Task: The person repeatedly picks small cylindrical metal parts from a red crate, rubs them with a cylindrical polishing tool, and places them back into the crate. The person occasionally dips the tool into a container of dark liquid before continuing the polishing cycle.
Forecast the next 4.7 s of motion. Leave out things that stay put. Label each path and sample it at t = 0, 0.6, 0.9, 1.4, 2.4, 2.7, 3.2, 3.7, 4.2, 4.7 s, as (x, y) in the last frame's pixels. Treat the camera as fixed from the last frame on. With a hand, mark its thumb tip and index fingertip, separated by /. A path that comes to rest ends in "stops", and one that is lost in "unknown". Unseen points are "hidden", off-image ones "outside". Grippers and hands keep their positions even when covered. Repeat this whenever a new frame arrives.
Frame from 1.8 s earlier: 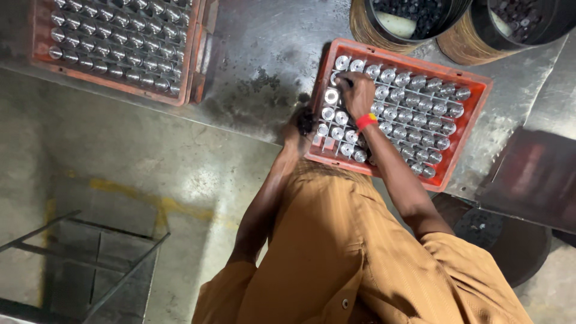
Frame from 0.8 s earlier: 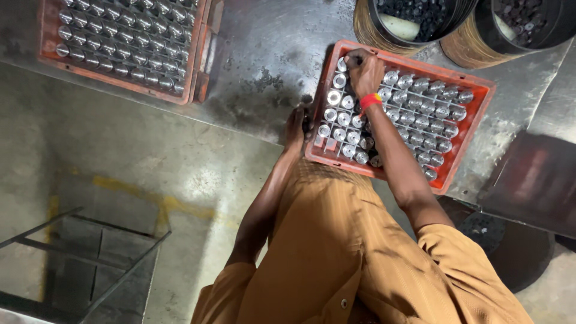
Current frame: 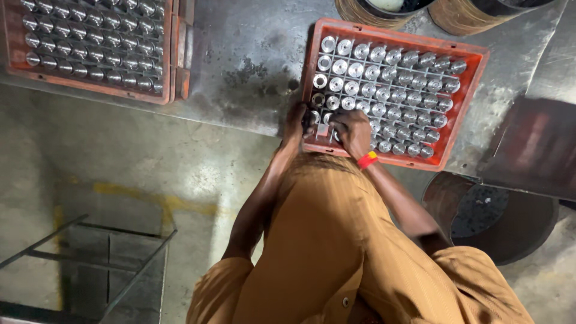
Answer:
left hand: (302, 105)/(311, 110) (317, 106)/(320, 114) (308, 105)/(310, 107) (317, 101)/(319, 101) (315, 95)/(315, 101) (308, 97)/(309, 101) (301, 95)/(308, 97) (302, 98)/(310, 108) (316, 109)/(319, 103) (319, 109)/(327, 104)
right hand: (332, 123)/(334, 120) (335, 112)/(334, 105) (337, 102)/(336, 96) (331, 104)/(331, 96) (341, 76)/(345, 69) (339, 60)/(343, 55) (341, 73)/(344, 63) (347, 41)/(352, 35) (346, 126)/(349, 119) (344, 128)/(345, 125)

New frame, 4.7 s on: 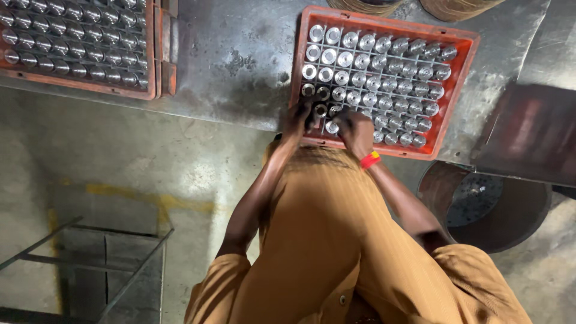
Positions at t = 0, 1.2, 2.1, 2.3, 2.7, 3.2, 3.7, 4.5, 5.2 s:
handful of small dark plugs: (311, 117) (320, 110) hidden hidden hidden hidden hidden hidden hidden
handful of small dark plugs: hidden hidden hidden hidden hidden outside outside (337, 105) (307, 109)
left hand: (310, 101)/(319, 96) (314, 93)/(325, 87) (332, 114)/(325, 110) (328, 114)/(319, 112) (293, 122)/(288, 122) (286, 136)/(286, 141) (300, 105)/(299, 105) (333, 81)/(339, 87) (299, 91)/(304, 98)
right hand: (336, 119)/(337, 117) (325, 120)/(329, 108) (399, 54)/(401, 48) outside outside outside outside (360, 87)/(356, 83) (342, 81)/(341, 76)

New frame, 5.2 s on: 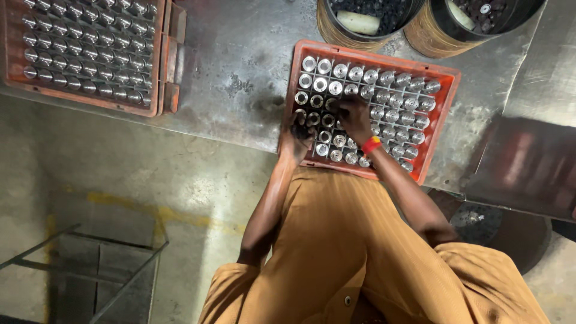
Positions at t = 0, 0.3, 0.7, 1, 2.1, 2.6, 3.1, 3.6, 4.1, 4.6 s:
left hand: (295, 114)/(299, 121) (291, 114)/(297, 122) (298, 117)/(306, 116) (299, 116)/(306, 111) (303, 122)/(306, 125) (325, 155)/(333, 128) (333, 142)/(329, 130) (328, 144)/(322, 126) (336, 137)/(332, 131) (300, 117)/(305, 118)
right hand: (336, 107)/(335, 102) (334, 96)/(336, 91) (342, 92)/(341, 86) (336, 84)/(340, 80) (351, 132)/(343, 127) (361, 131)/(360, 123) (360, 134)/(358, 126) (354, 129)/(350, 122) (350, 130)/(343, 120) (351, 90)/(353, 87)

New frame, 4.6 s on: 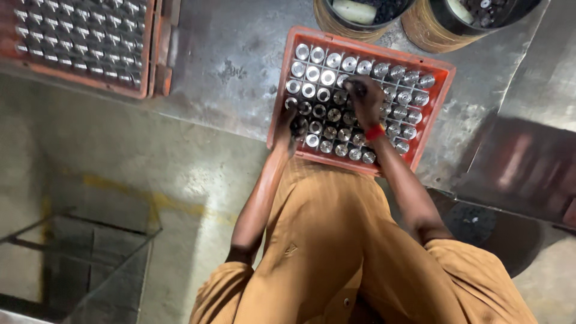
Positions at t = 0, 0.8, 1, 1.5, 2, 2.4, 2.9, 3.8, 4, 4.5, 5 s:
handful of small dark plugs: (298, 127) (314, 122) (310, 137) (312, 139) (303, 138) (313, 137) (308, 132) (307, 129) (312, 128) (305, 128) (303, 124)
left hand: (294, 108)/(299, 109) (324, 124)/(328, 116) (311, 122)/(317, 126) (317, 127)/(325, 124) (301, 122)/(307, 126) (318, 127)/(319, 119) (309, 115)/(312, 118) (307, 112)/(309, 117) (317, 111)/(318, 118) (301, 105)/(311, 114) (303, 105)/(311, 109)
right hand: (346, 83)/(349, 80) (326, 131)/(323, 123) (335, 144)/(339, 133) (329, 146)/(332, 141) (336, 139)/(336, 135) (335, 131)/(337, 122) (335, 117)/(340, 116) (345, 94)/(345, 91) (342, 99)/(343, 95) (349, 102)/(349, 96) (349, 79)/(351, 74)

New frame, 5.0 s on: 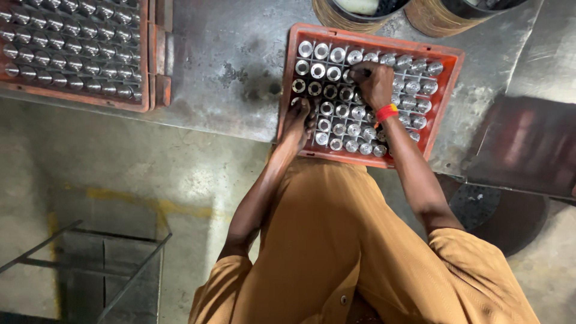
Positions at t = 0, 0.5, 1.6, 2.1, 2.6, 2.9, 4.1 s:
handful of small dark plugs: (308, 121) (310, 115) (320, 123) (332, 128) (321, 130) (328, 128) (329, 114)
left hand: (306, 102)/(314, 104) (306, 101)/(317, 104) (314, 109)/(324, 114) (338, 121)/(343, 124) (324, 113)/(329, 115) (332, 124)/(334, 108) (333, 112)/(333, 100)
right hand: (351, 70)/(353, 66) (352, 79)/(354, 72) (352, 140)/(354, 133) (350, 135)/(352, 125) (351, 131)/(352, 128) (352, 124)/(350, 116) (359, 101)/(363, 97)

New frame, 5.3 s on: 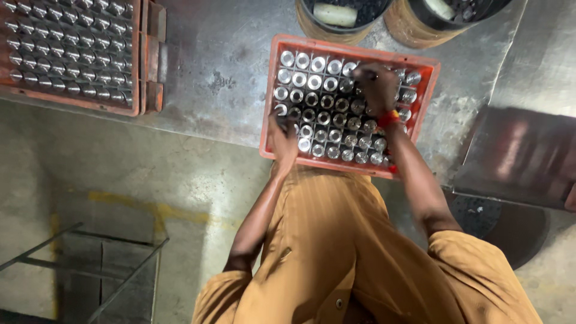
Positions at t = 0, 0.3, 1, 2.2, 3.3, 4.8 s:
handful of small dark plugs: hidden hidden hidden (333, 111) (306, 123) (319, 139)
left hand: (292, 121)/(281, 110) (269, 115)/(249, 107) (261, 118)/(240, 115) (318, 103)/(330, 98) (303, 110)/(312, 108) (325, 122)/(327, 125)
right hand: (358, 63)/(359, 62) outside outside (347, 92)/(346, 91) (349, 68)/(351, 65) (343, 157)/(346, 147)

